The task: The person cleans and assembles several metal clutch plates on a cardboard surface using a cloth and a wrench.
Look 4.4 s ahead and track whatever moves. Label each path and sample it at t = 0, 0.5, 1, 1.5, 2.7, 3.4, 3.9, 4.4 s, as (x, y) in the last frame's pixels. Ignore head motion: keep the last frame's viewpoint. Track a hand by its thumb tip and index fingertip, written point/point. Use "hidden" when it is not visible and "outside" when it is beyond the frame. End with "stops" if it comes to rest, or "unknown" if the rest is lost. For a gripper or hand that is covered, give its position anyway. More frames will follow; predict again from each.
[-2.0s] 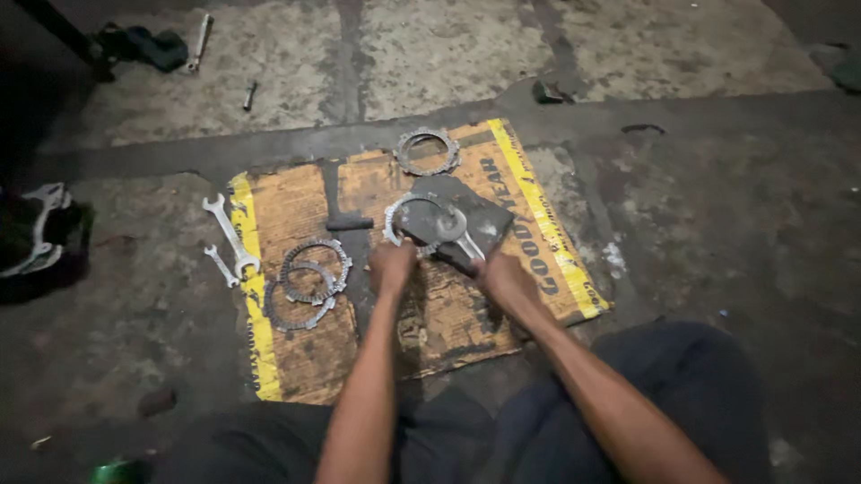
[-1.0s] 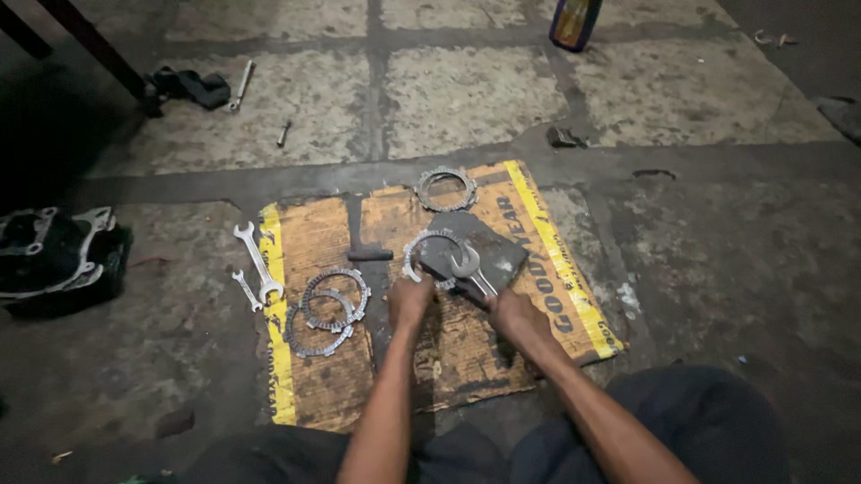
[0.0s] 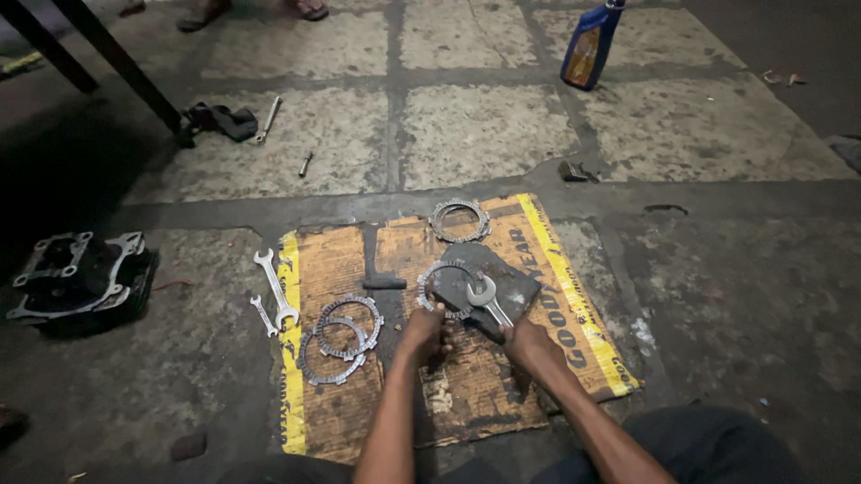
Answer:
large open-end wrench: (495, 311) (493, 306) (493, 306) (510, 288) (497, 299) (504, 295) (529, 257) (500, 300)
right hand: (503, 328)/(517, 332) (503, 325)/(519, 333) (502, 329)/(518, 335) (518, 308)/(524, 311) (511, 320)/(522, 318) (507, 310)/(517, 321) (529, 284)/(530, 292) (507, 315)/(517, 324)

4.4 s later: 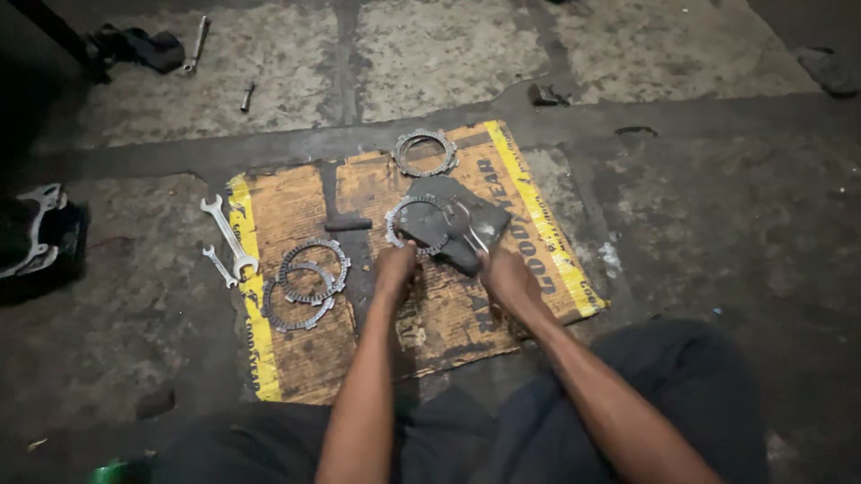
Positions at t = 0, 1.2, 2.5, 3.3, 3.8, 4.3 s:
large open-end wrench: (472, 239) (490, 197) (485, 208) (490, 204) (399, 438) (379, 361)
left hand: (411, 242)/(415, 255) (411, 247)/(406, 261) (415, 252)/(408, 264) (416, 247)/(412, 261) (418, 247)/(408, 258) (387, 340)/(381, 360)
right hand: (480, 253)/(490, 262) (495, 227)/(501, 237) (494, 225)/(498, 231) (493, 236)/(499, 236) (465, 428)/(451, 433) (398, 397)/(395, 415)

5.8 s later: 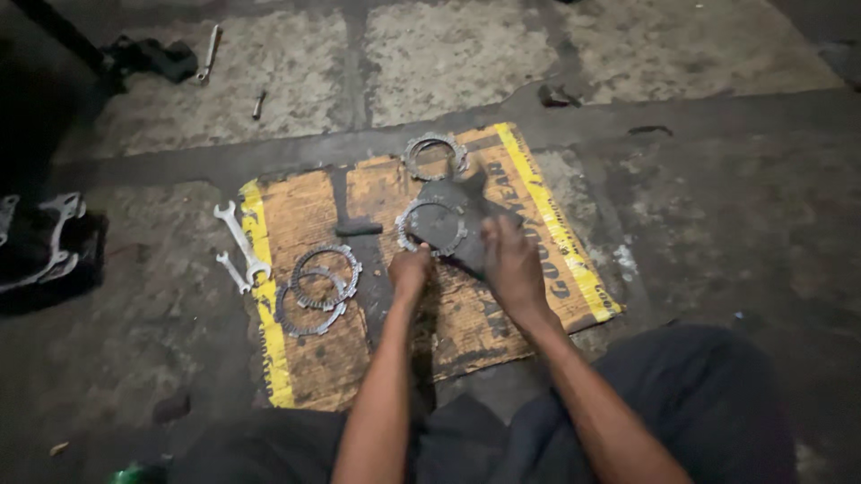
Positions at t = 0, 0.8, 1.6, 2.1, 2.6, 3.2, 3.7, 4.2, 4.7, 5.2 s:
large open-end wrench: (479, 207) (484, 230) (473, 245) (476, 222) (496, 211) (483, 202) (483, 244) (474, 235) (491, 203) (470, 248)
right hand: (490, 237)/(496, 241) (488, 247)/(494, 253) (482, 248)/(490, 257) (487, 241)/(493, 251) (489, 239)/(494, 247) (490, 235)/(496, 242) (482, 250)/(493, 255) (481, 247)/(488, 256) (486, 237)/(491, 240) (479, 256)/(488, 262)

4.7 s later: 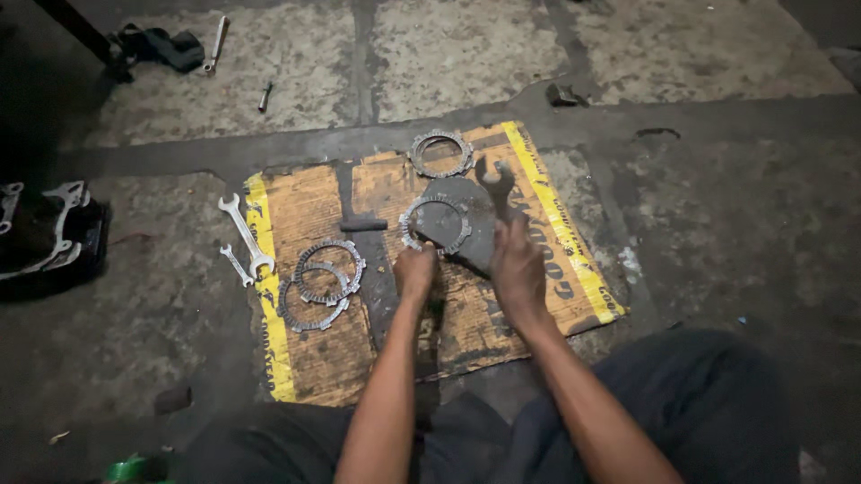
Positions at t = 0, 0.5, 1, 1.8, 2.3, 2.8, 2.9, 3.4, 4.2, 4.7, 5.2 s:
large open-end wrench: (500, 200) (477, 245) (492, 201) (508, 187) (477, 241) (500, 185) (503, 204) (474, 242) (485, 220) (492, 222) (485, 236)
right hand: (495, 235)/(500, 238) (487, 254)/(496, 261) (499, 233)/(503, 238) (508, 223)/(503, 238) (487, 252)/(494, 255) (500, 225)/(502, 231) (497, 232)/(497, 240) (486, 253)/(490, 257) (490, 233)/(497, 238) (488, 244)/(497, 246) (492, 248)/(501, 256)

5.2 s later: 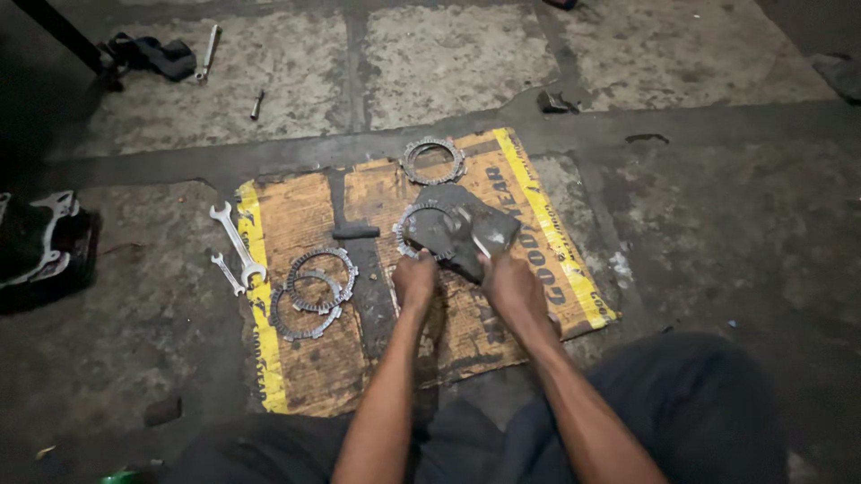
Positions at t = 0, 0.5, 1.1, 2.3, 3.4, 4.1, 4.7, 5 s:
large open-end wrench: (478, 243) (493, 206) (471, 241) (482, 245) (468, 248) (480, 244) (483, 248) (491, 233)
right hand: (484, 255)/(494, 264) (492, 238)/(497, 243) (479, 254)/(484, 256) (486, 259)/(489, 253) (476, 261)/(485, 262) (485, 256)/(493, 261) stops

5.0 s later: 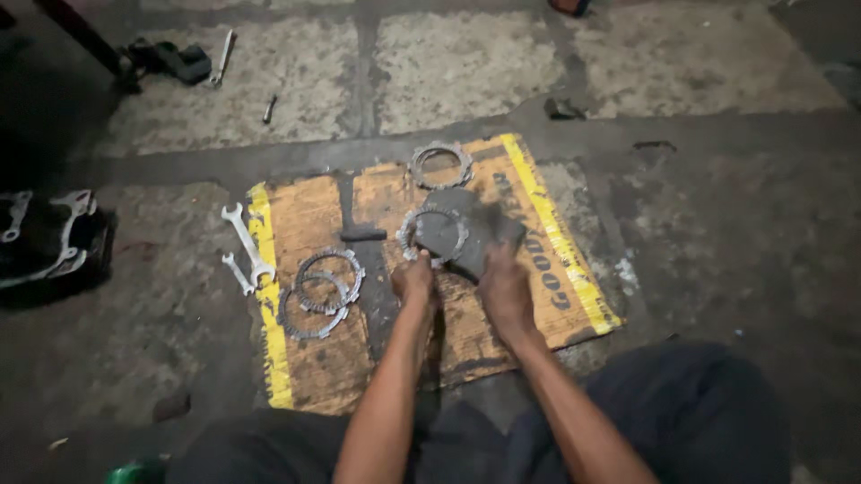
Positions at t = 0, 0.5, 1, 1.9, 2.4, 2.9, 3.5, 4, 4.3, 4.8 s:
large open-end wrench: (494, 233) (485, 228) (486, 240) (472, 221) (475, 257) (474, 256) (491, 229) (467, 257) (487, 246) (470, 237)
left hand: (423, 251)/(418, 268) (421, 247)/(414, 265) (419, 249)/(417, 266) (427, 251)/(426, 270) (425, 248)/(418, 262) (425, 249)/(423, 260) (422, 249)/(423, 270) (421, 250)/(419, 267) (418, 249)/(404, 260) (414, 249)/(392, 247)
right hand: (485, 259)/(494, 259) (482, 245)/(488, 256) (473, 255)/(476, 263) (477, 249)/(484, 259) (477, 274)/(488, 282) (476, 275)/(489, 285) (492, 248)/(496, 254) (480, 255)/(486, 260) stops

